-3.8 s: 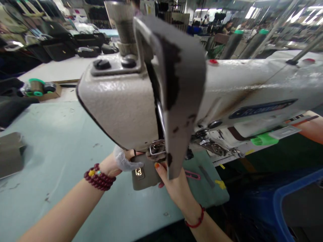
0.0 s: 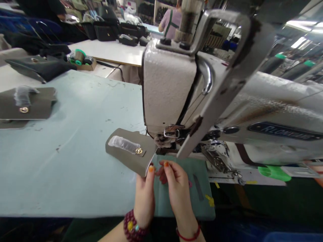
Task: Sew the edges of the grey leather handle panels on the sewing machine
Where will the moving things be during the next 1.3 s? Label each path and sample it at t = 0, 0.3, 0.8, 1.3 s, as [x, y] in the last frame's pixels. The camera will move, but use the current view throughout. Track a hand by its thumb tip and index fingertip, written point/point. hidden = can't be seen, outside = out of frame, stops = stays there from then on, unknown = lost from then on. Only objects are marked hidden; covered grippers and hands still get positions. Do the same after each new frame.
grey leather panel with wrapped handle: hidden [131, 150] [114, 153] [113, 152]
right hand: [166, 164]/[160, 166] [158, 152]/[154, 165] [157, 151]/[152, 163] [158, 151]/[154, 166]

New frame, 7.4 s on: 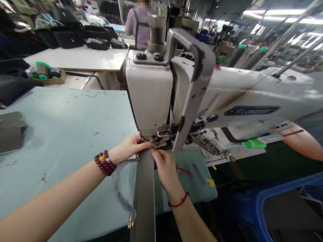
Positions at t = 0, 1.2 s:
grey leather panel with wrapped handle: [144, 195] [154, 188]

